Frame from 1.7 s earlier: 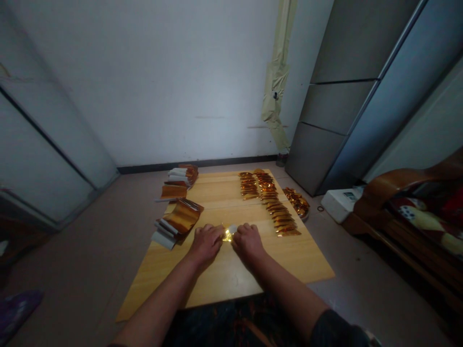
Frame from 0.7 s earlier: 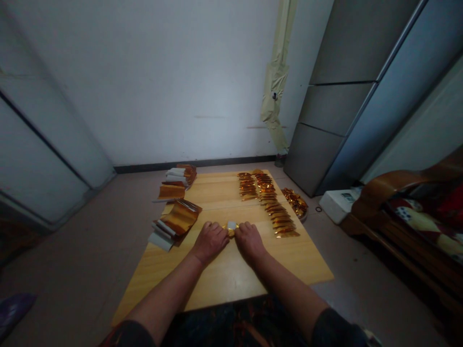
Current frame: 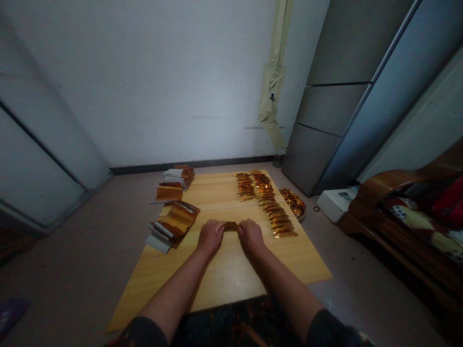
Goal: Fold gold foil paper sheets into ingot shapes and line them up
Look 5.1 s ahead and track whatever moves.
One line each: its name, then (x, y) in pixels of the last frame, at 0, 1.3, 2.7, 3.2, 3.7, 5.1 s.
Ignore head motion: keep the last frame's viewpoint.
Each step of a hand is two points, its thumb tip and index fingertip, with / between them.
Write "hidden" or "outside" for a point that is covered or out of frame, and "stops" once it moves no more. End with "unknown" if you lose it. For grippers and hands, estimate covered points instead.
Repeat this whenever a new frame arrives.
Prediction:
left hand: (222, 227)/(227, 225) (225, 226)/(227, 225) (225, 233)/(226, 237) (224, 229)/(226, 228) (226, 228)/(226, 229) (229, 231)/(233, 229)

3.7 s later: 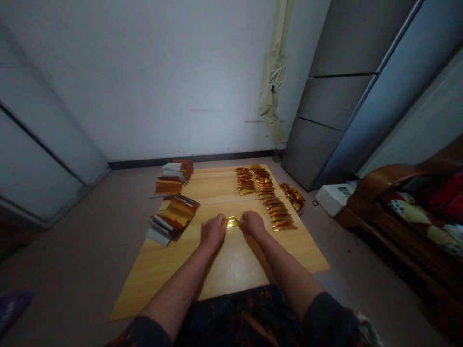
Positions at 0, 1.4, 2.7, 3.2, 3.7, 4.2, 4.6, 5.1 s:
right hand: (241, 220)/(242, 221) (247, 220)/(245, 220) (240, 224)/(242, 219) (232, 222)/(236, 218) (231, 223)/(236, 218) (245, 222)/(240, 219) (246, 221)/(243, 218) (237, 218)/(243, 212)

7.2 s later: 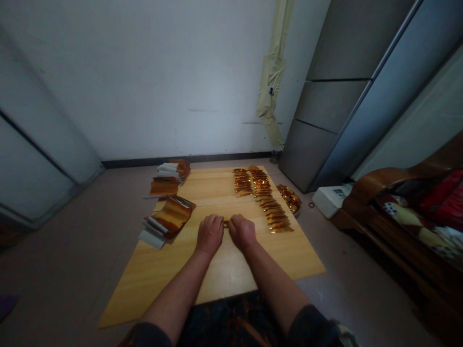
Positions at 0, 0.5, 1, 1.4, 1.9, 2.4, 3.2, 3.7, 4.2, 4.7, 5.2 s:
gold foil paper sheet: (226, 225) (225, 225) (225, 225) (226, 223) (224, 222) (226, 221) (225, 223) (226, 224) (223, 224) (223, 224) (233, 213)
left hand: (222, 223)/(224, 220) (220, 222)/(223, 223) (220, 222)/(225, 221) (218, 221)/(221, 216) (214, 221)/(216, 221) (215, 222)/(218, 220) (215, 222)/(219, 219) (215, 223)/(219, 216) (215, 222)/(220, 220) (214, 222)/(220, 220) (220, 222)/(218, 212)
right hand: (231, 221)/(232, 224) (231, 223)/(231, 226) (234, 221)/(232, 225) (236, 220)/(234, 223) (235, 221)/(233, 220) (239, 220)/(236, 221) (237, 221)/(234, 223) (236, 222)/(232, 223) (232, 221)/(228, 223) (233, 221)/(228, 223) (243, 209)/(239, 210)

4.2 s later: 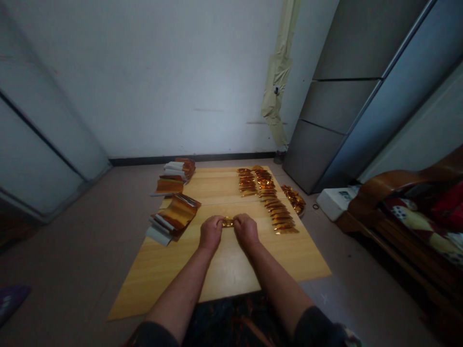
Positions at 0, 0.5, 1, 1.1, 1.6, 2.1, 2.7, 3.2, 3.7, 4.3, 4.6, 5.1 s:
gold foil paper sheet: (228, 223) (228, 223) (238, 212) (245, 206) (249, 198) stops
gold foil paper sheet: (179, 211) (179, 211) (179, 211) (179, 211) (179, 211) (179, 211) (179, 211) (179, 211) (176, 213) (176, 213) (176, 211) (201, 213)
left hand: (220, 220)/(225, 219) (219, 220)/(224, 219) (225, 221)/(222, 211) (224, 222)/(224, 213) (222, 221)/(226, 221) (222, 222)/(226, 223) (222, 222)/(226, 222) (190, 216)/(183, 215) (186, 219)/(186, 222) (182, 219)/(183, 225) (185, 217)/(184, 221) (209, 216)/(209, 217)
right hand: (237, 221)/(232, 222) (238, 220)/(232, 222) (248, 209)/(244, 210) (254, 204)/(251, 204) (258, 196)/(258, 197) (257, 195)/(256, 195) (244, 216)/(244, 219) (242, 219)/(242, 221) stops

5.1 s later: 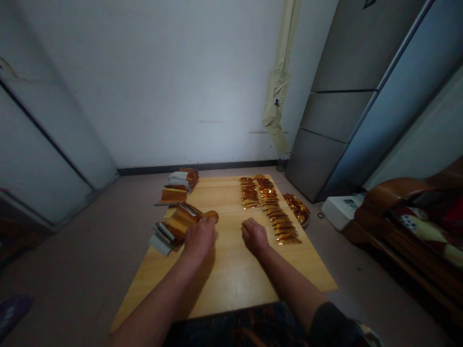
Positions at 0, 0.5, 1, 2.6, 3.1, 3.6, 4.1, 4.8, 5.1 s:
gold foil paper sheet: (204, 223) (220, 241) (223, 244) (231, 221) (227, 245) (222, 245) (223, 245) (225, 239) (227, 238)
left hand: (212, 225)/(212, 227) (227, 234)/(230, 236) (215, 246)/(223, 239) (207, 242)/(205, 224) (210, 246)/(214, 231) unknown
right hand: (244, 227)/(242, 229) (238, 244)/(227, 234) (235, 249)/(230, 251) (226, 224)/(228, 228) (225, 256)/(223, 257) (227, 255)/(228, 259) (224, 259)/(222, 271) (228, 243)/(226, 232) (230, 241)/(228, 232)

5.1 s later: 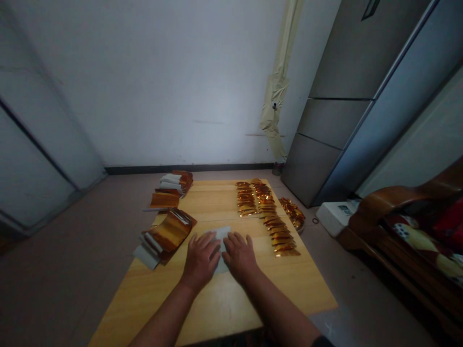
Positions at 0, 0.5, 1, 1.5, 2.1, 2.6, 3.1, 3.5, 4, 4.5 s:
gold foil paper sheet: (221, 249) (218, 246) (220, 246) (218, 242) (216, 238) stops
left hand: (215, 251)/(220, 240) (220, 264)/(222, 250) (218, 255)/(222, 252) (208, 249)/(216, 241) (209, 243)/(208, 226) (210, 243)/(211, 233) stops
right hand: (224, 252)/(222, 241) (224, 255)/(222, 246) (239, 263)/(223, 248) (230, 249)/(224, 250) (226, 234)/(226, 227) (227, 236)/(225, 226) (227, 230)/(226, 226) (227, 229)/(227, 229) stops

